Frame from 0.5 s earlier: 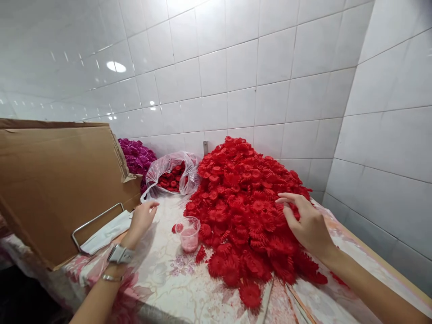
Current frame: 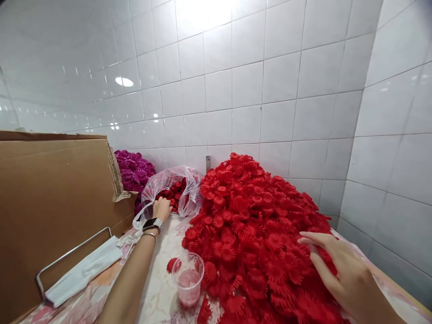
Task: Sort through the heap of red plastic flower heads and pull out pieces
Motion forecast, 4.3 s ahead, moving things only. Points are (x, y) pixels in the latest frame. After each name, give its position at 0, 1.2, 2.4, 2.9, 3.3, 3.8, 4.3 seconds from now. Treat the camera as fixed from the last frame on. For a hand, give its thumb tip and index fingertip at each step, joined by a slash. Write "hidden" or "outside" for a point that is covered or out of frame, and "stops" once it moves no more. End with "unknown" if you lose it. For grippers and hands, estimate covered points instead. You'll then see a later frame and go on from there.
red plastic flower head: hidden (255, 263) (254, 247) (255, 262) (160, 320) outside outside
left hand: (175, 204)/(174, 199) (262, 230)/(243, 274) (253, 223)/(258, 237) (260, 237)/(259, 267) (167, 269)/outside (119, 303)/outside (152, 316)/(155, 297)
right hand: (313, 249)/(302, 239) (317, 253)/(299, 243) (312, 256)/(294, 247) (311, 256)/(294, 248) (311, 258)/(297, 251) (198, 261)/(207, 284) (143, 288)/(181, 293)

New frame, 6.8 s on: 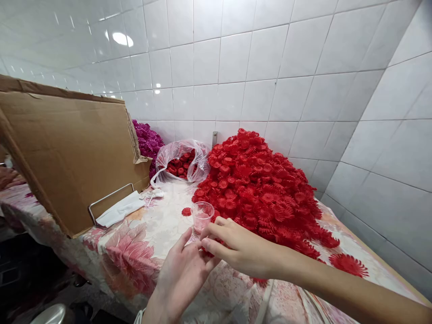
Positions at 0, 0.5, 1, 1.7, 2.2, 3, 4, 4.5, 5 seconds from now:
red plastic flower head: (205, 249) (204, 241) (200, 194) (211, 189) (205, 188) (261, 187) hidden hidden (268, 206)
red plastic petal disc: hidden hidden hidden hidden hidden hidden (301, 191) (287, 200) (281, 206)
left hand: (196, 228)/(212, 225) (194, 223)/(212, 219) (200, 191)/(207, 183) (212, 189)/(216, 183) (208, 185)/(211, 179) (263, 180)/(264, 184) (277, 224)/(278, 228) (267, 206)/(268, 207) (278, 210)/(279, 206)
right hand: (204, 239)/(207, 252) (208, 234)/(208, 247) (211, 192)/(205, 194) (218, 209)/(205, 199) (206, 216)/(202, 215) (268, 188)/(266, 186) (302, 192)/(291, 186) (291, 201)/(276, 194) (284, 204)/(272, 205)

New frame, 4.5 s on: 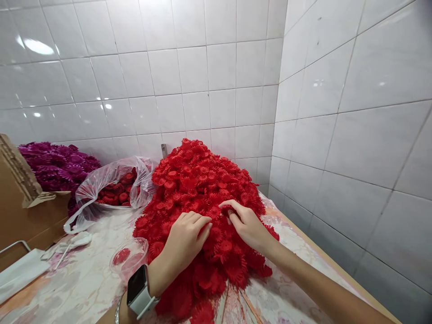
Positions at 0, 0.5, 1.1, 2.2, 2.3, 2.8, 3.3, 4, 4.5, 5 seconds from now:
red plastic flower head: hidden (207, 226) (207, 229) (212, 226) (214, 228) (194, 220) (209, 228) (210, 224) (192, 214) (199, 217)
red plastic petal disc: (227, 212) (221, 221) (218, 225) hidden hidden hidden hidden hidden hidden hidden
red plastic petal disc: hidden hidden hidden hidden hidden (228, 206) (223, 221) hidden hidden hidden
red plastic petal disc: hidden hidden hidden hidden hidden hidden hidden hidden (231, 206) (223, 217)
left hand: (209, 224)/(212, 224) (216, 227)/(218, 222) (221, 234)/(217, 229) (202, 227)/(205, 237) (205, 228)/(207, 240) (196, 217)/(193, 220) (217, 228)/(221, 224) (205, 225)/(205, 235) (191, 214)/(190, 213) (192, 214)/(202, 207)
right hand: (230, 211)/(217, 207) (222, 218)/(213, 223) (215, 223)/(216, 233) (219, 234)/(204, 215) (222, 230)/(207, 214) (228, 206)/(223, 208) (218, 217)/(227, 229) (219, 230)/(208, 215) (234, 205)/(227, 200) (220, 215)/(214, 213)

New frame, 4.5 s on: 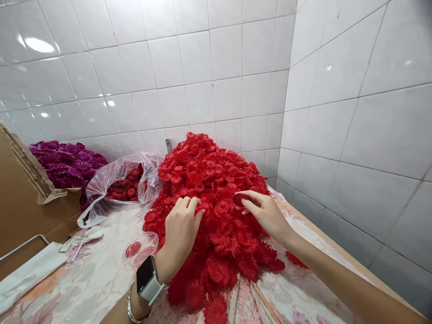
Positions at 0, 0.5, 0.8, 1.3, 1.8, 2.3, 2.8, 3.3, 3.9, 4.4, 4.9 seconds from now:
red plastic flower head: (200, 209) (207, 212) (215, 222) (217, 223) (219, 219) (194, 202) (218, 214) (214, 216) (221, 224) (227, 224) (221, 226)
red plastic petal disc: (240, 200) (233, 212) (231, 214) (225, 215) hidden hidden hidden hidden hidden hidden hidden
left hand: (199, 209)/(198, 208) (200, 209)/(210, 201) (223, 221)/(224, 217) (223, 221)/(225, 221) (219, 216)/(222, 222) (189, 203)/(195, 199) (224, 216)/(228, 208) (224, 212)/(222, 225) (220, 210)/(229, 233) (226, 230)/(229, 235) (219, 227)/(227, 218)
right hand: (244, 199)/(235, 194) (230, 210)/(223, 207) (228, 214)/(230, 222) (225, 214)/(216, 221) (232, 215)/(218, 201) (244, 197)/(236, 192) (227, 217)/(220, 204) (239, 202)/(232, 198) (226, 230)/(220, 215) (233, 215)/(230, 207) (238, 207)/(238, 200)

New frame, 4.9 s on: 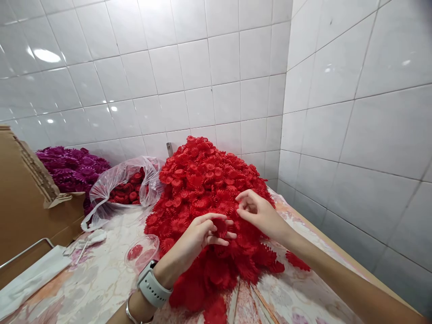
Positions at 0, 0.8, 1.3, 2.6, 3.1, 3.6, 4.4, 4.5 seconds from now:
red plastic flower head: (220, 228) (219, 224) (227, 231) (214, 227) (223, 232) (227, 235) (221, 225) (220, 224)
left hand: (219, 229)/(226, 220) (225, 218)/(222, 234) (232, 232)/(238, 228) (227, 220)/(220, 239) (229, 221)/(229, 240) (228, 241)/(237, 240) (226, 221)/(224, 232) (225, 221)/(221, 234)
right hand: (237, 209)/(237, 202) (228, 224)/(223, 218) (231, 218)/(232, 214) (235, 208)/(235, 209) (227, 232)/(223, 225) (232, 226)/(227, 220) (235, 213)/(235, 214) (235, 214)/(234, 214)

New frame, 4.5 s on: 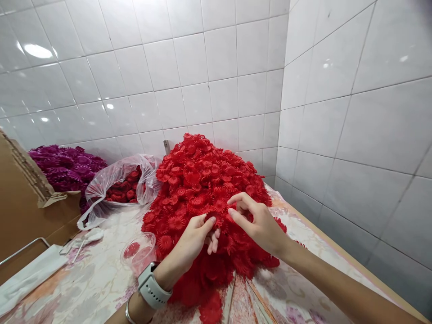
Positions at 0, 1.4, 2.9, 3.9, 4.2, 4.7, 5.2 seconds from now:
left hand: (221, 218)/(217, 231) (217, 220)/(222, 220) (231, 230)/(226, 247) (223, 217)/(223, 222) (223, 217)/(219, 235) (231, 222)/(233, 233) (216, 215)/(218, 220)
right hand: (231, 210)/(230, 211) (234, 206)/(234, 203) (231, 226)/(220, 219) (233, 206)/(233, 200) (227, 220)/(224, 215) (230, 217)/(222, 212) (234, 200)/(237, 193)

